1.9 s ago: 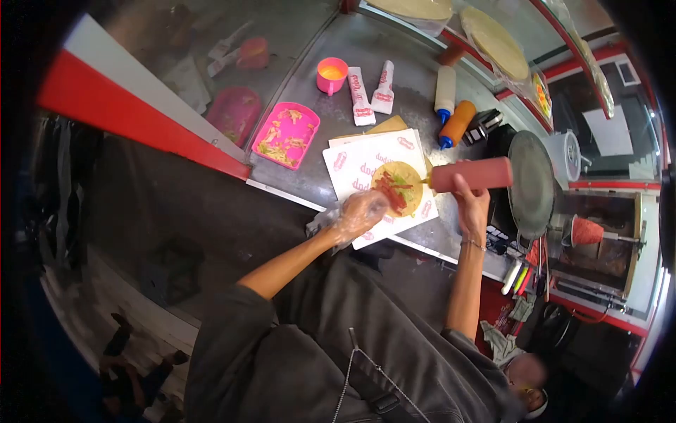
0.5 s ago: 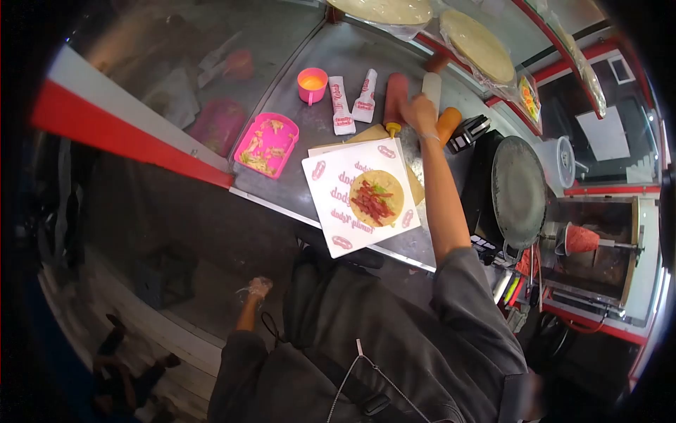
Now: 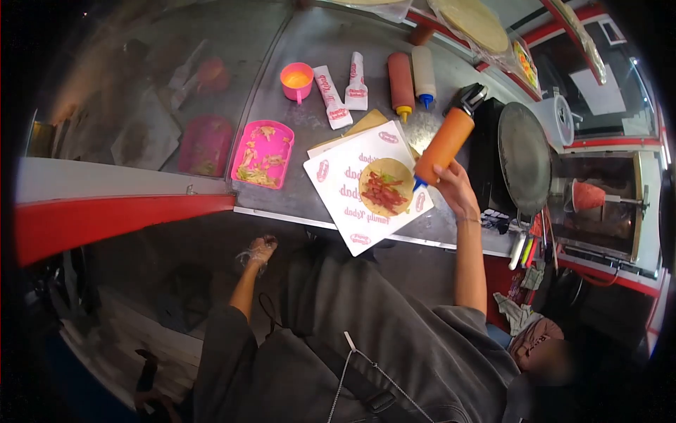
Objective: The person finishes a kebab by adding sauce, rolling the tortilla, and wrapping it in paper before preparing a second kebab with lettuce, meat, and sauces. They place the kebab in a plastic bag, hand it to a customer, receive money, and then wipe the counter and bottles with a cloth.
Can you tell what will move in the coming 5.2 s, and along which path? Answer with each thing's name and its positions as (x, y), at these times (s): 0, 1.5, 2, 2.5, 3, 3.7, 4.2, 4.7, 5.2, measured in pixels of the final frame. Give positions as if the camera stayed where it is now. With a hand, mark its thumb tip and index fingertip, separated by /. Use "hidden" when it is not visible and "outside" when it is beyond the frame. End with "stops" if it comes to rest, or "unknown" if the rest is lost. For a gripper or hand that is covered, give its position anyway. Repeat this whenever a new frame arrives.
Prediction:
orange sauce bottle with blue cap: (444, 147) (454, 202) (437, 196) (453, 143) (441, 114) stops
white mayonnaise bottle with blue cap: (424, 74) (424, 74) (424, 74) (424, 74) (422, 73) (461, 208) (452, 208) (430, 209) (443, 210)
left hand: (276, 243)/(273, 240) (300, 286)/(298, 283) (286, 271)/(285, 270) (279, 244)/(277, 241) (295, 258)/(295, 256) (364, 245)/(364, 242) (316, 266)/(312, 269) (289, 282)/(283, 282) (343, 249)/(347, 250)
right hand: (444, 162)/(437, 151) (428, 208)/(436, 189) (412, 201)/(423, 187) (442, 145)/(465, 135) (409, 68)/(421, 66) (450, 214)/(456, 197) (444, 213)/(449, 201) (422, 212)/(433, 198) (429, 217)/(446, 201)

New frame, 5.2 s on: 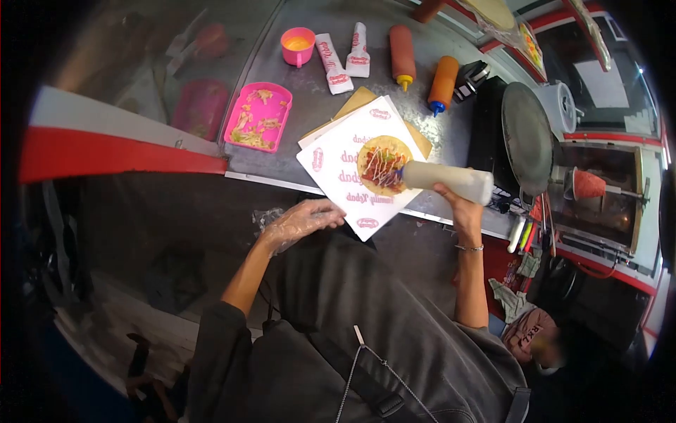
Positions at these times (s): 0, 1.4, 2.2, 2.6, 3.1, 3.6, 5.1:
orange sauce bottle with blue cap: (443, 84) (443, 84) (447, 92) (441, 152) (467, 162) (450, 93) (449, 102)
white mayonnaise bottle with blue cap: (447, 181) (429, 52) stops
left hand: (341, 218)/(345, 220) (364, 175)/(368, 163) (366, 171)/(365, 163) (364, 172)/(366, 161) (369, 172)/(365, 161) (385, 161)/(363, 157) (389, 168)/(405, 157)
right hand: (431, 187)/(449, 172) (413, 136)/(419, 123) (453, 94)/(440, 88) (421, 163)/(427, 138) (451, 173)/(456, 156) (429, 109)/(447, 97) (398, 122)/(398, 111)

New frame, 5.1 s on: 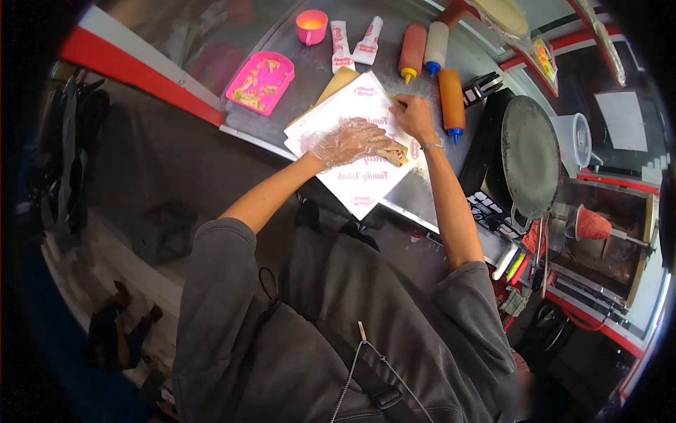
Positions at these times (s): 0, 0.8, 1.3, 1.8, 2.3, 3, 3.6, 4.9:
tortilla kebab with meat and lettuce: (380, 148) (362, 172) (362, 169) (362, 152) (359, 157) (346, 143) (350, 162) (346, 155)
white printed wrapping paper sheet: (359, 143) (354, 139) (357, 140) (352, 133) (352, 135) (342, 133) (345, 155) (353, 158)
left hand: (372, 151)/(391, 142) (356, 180)/(367, 167) (363, 181)/(359, 167) (359, 166)/(356, 150) (361, 169)/(361, 153) (383, 169)/(363, 143) (336, 142)/(342, 144) (339, 150)/(338, 143)
right hand: (392, 110)/(395, 100) (373, 193)/(375, 192) (374, 171)/(377, 164) (367, 157)/(372, 142) (376, 163)/(372, 152) (358, 119)/(354, 112) (373, 174)/(361, 156) (362, 163)/(363, 153)

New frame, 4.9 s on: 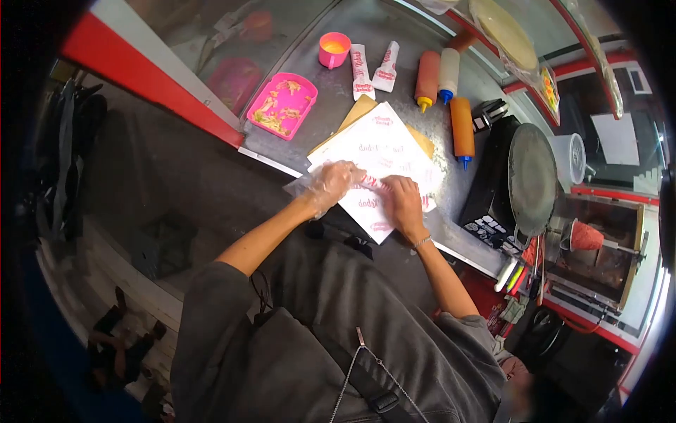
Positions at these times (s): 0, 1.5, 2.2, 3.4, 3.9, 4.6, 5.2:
tortilla kebab with meat and lettuce: (370, 183) (390, 171) (387, 177) (385, 182) (411, 157) (422, 116) (379, 149)
white printed wrapping paper sheet: (370, 183) (390, 171) (387, 177) (385, 182) (411, 157) (422, 116) (379, 149)
left hand: (363, 178)/(362, 171) (381, 175)/(388, 166) (367, 177)/(379, 170) (383, 197)/(379, 189) (430, 183)/(425, 163) (431, 138)/(422, 137) (378, 182)/(372, 175)
right hand: (384, 191)/(385, 182) (419, 155)/(424, 148) (492, 116)/(486, 118) (395, 187)/(411, 186) (430, 176)/(434, 161) (447, 141)/(446, 142) (383, 159)/(386, 134)

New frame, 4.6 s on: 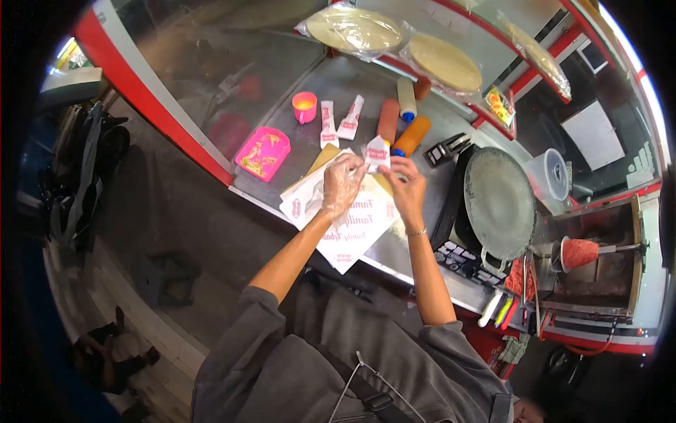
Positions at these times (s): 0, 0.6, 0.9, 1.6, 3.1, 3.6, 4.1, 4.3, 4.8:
tortilla kebab with meat and lettuce: (377, 155) (344, 188) (343, 181) (340, 182) (344, 188) stops
white printed wrapping paper sheet: (377, 155) (344, 188) (343, 181) (340, 182) (344, 188) stops
clear plastic bag: hidden hidden hidden hidden hidden (473, 121) (357, 170) (334, 182) (296, 169)
left hand: (368, 167)/(362, 168) (337, 215)/(332, 210) (337, 243)/(356, 212) (334, 244)/(357, 214) unknown
right hand: (382, 167)/(383, 170) (340, 194)/(342, 173) (353, 181)/(359, 169) (420, 163)/(423, 163) unknown

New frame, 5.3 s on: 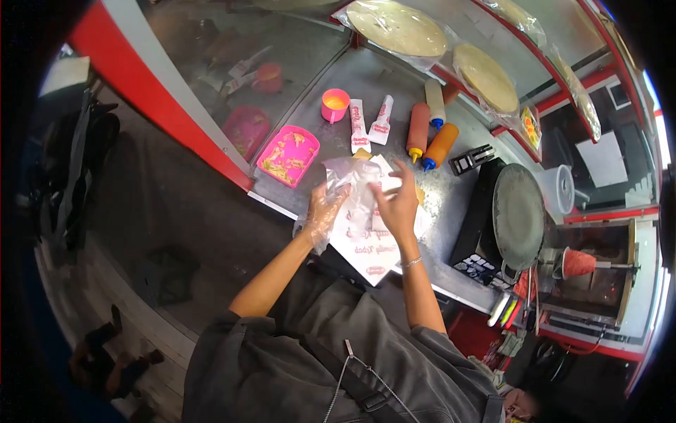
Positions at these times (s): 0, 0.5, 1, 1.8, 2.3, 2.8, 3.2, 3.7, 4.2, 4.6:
tortilla kebab with meat and lettuce: (380, 211) (380, 211) (380, 211) (380, 211) (380, 211) (380, 211) (387, 197) (366, 184) (356, 174) (418, 198)
white printed wrapping paper sheet: (380, 211) (380, 211) (380, 211) (380, 211) (380, 211) (380, 211) (387, 197) (366, 184) (356, 174) (418, 198)
paper-wrapped kebab: (358, 127) (358, 127) (357, 117) (356, 177) (345, 154) (339, 162) (342, 165) (342, 165) (342, 154) hidden
paper-wrapped kebab: (381, 121) (382, 120) (364, 112) (358, 183) (348, 149) (348, 155) (356, 167) (356, 167) (351, 157) hidden
clear plastic bag: (351, 188) (348, 195) (352, 181) (353, 163) (353, 156) (352, 164) (358, 169) (350, 159) (350, 165) (418, 193)
left hand: (352, 191)/(348, 187) (331, 216)/(319, 194) (339, 190)/(335, 180) (342, 184)/(335, 167) (346, 198)/(344, 199) (333, 199)/(332, 202) (339, 209)/(337, 210) (339, 202)/(339, 202) (345, 218)/(346, 213) (428, 160)/(430, 154)
right hand: (373, 184)/(384, 176) (378, 131)/(384, 130) (350, 125)/(375, 105) (356, 205)/(361, 177) (363, 194)/(369, 166) (344, 184)/(358, 162) (374, 213)/(405, 193) (358, 206)/(375, 186) (373, 213)/(377, 214) (458, 168)/(452, 168)

